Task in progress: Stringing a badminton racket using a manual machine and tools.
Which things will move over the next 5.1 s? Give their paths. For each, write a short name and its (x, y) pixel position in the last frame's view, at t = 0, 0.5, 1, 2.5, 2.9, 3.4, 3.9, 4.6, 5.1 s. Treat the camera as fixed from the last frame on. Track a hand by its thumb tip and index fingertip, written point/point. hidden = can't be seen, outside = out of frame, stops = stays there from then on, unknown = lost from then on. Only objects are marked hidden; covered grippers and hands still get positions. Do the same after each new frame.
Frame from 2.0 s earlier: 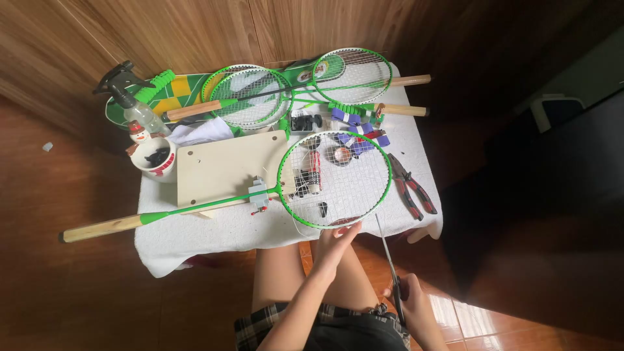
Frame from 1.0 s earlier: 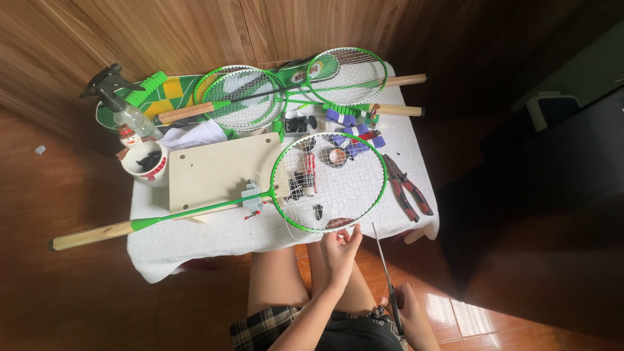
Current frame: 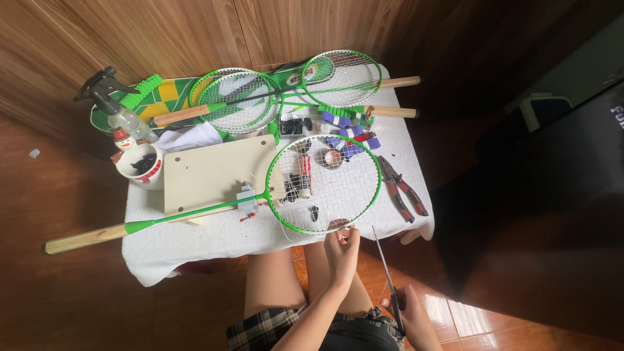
large black-handled scissors: (391, 286) (386, 286) (391, 286) (403, 265) (401, 279) (387, 280) (380, 275) stops
left hand: (355, 228)/(354, 231) (357, 228)/(355, 228) (356, 228)/(355, 230) (355, 233)/(355, 229) (349, 236)/(343, 225) (340, 229)/(341, 230) stops
right hand: (381, 299)/(396, 302) (381, 303)/(389, 301) (380, 300)/(397, 302) (425, 279)/(435, 263) (404, 298)/(405, 297) (390, 295)/(389, 301) (375, 287)/(381, 281) (374, 291)/(381, 285) (375, 288)/(387, 285)

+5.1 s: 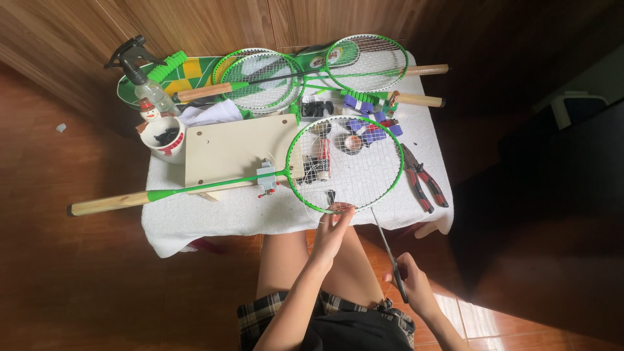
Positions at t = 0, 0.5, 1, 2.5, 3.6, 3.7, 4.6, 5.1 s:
large black-handled scissors: (392, 259) (371, 278) (403, 222) (382, 170) stops
left hand: (352, 210)/(354, 211) (351, 209)/(353, 208) (363, 221)/(359, 223) (336, 215)/(338, 212) stops
right hand: (384, 273)/(396, 271) (370, 301)/(360, 301) (392, 238)/(412, 232) (376, 211)/(371, 213) (370, 222)/(368, 218) (378, 217)/(372, 210) stops

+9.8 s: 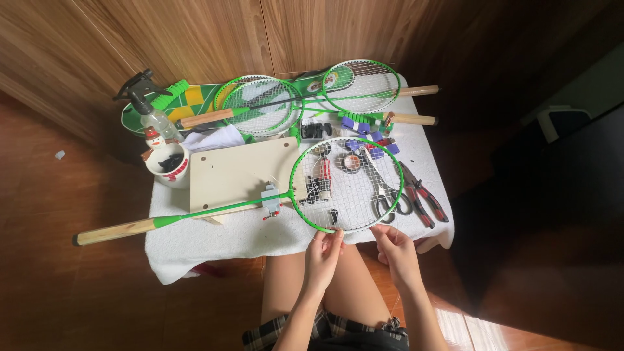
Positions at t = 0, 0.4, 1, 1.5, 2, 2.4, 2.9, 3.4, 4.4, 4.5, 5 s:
right hand: (377, 230)/(372, 231) (376, 230)/(374, 233) (377, 224)/(383, 232) (391, 232)/(386, 232) (378, 228)/(375, 232) (375, 226)/(373, 236) (378, 229)/(375, 237) (378, 232)/(378, 235) stops

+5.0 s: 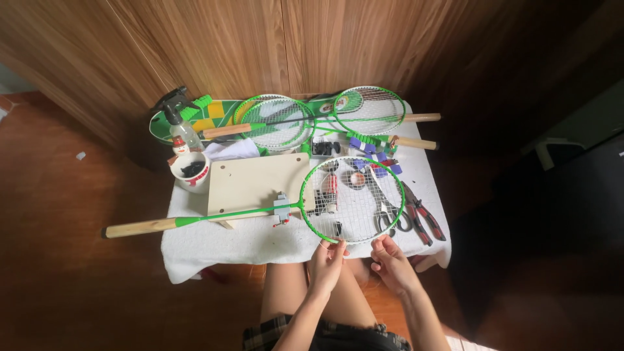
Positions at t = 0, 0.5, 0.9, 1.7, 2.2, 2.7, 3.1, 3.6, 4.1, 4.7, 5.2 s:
left hand: (344, 243)/(343, 242) (343, 245)/(343, 244) (343, 243)/(344, 243) (314, 253)/(320, 256) (336, 259)/(339, 266) (332, 239)/(338, 244) stops
right hand: (376, 242)/(376, 244) (380, 246)/(382, 252) (398, 248)/(402, 256) (361, 256)/(364, 252) (361, 248)/(362, 253) (358, 250)/(358, 252) (349, 261)/(353, 260) (345, 150)/(341, 148) (340, 157)/(340, 156) stops

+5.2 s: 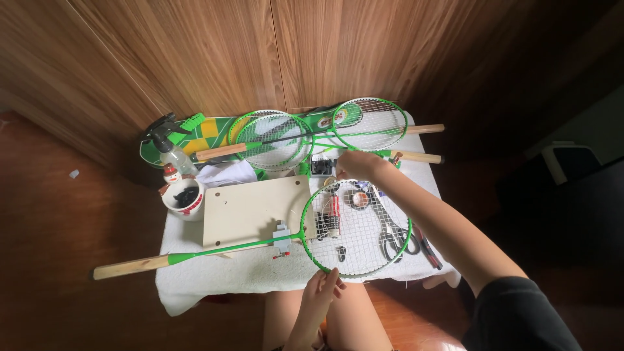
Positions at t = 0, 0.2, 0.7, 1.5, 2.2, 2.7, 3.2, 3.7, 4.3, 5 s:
right hand: (340, 179)/(342, 179) (344, 180)/(343, 179) (340, 178)/(340, 177) (343, 179)/(341, 177) (338, 178)/(342, 176) (339, 175)/(342, 177) (340, 174)/(342, 172) (338, 171)/(344, 169) (337, 166)/(344, 163) (336, 163)/(347, 161)

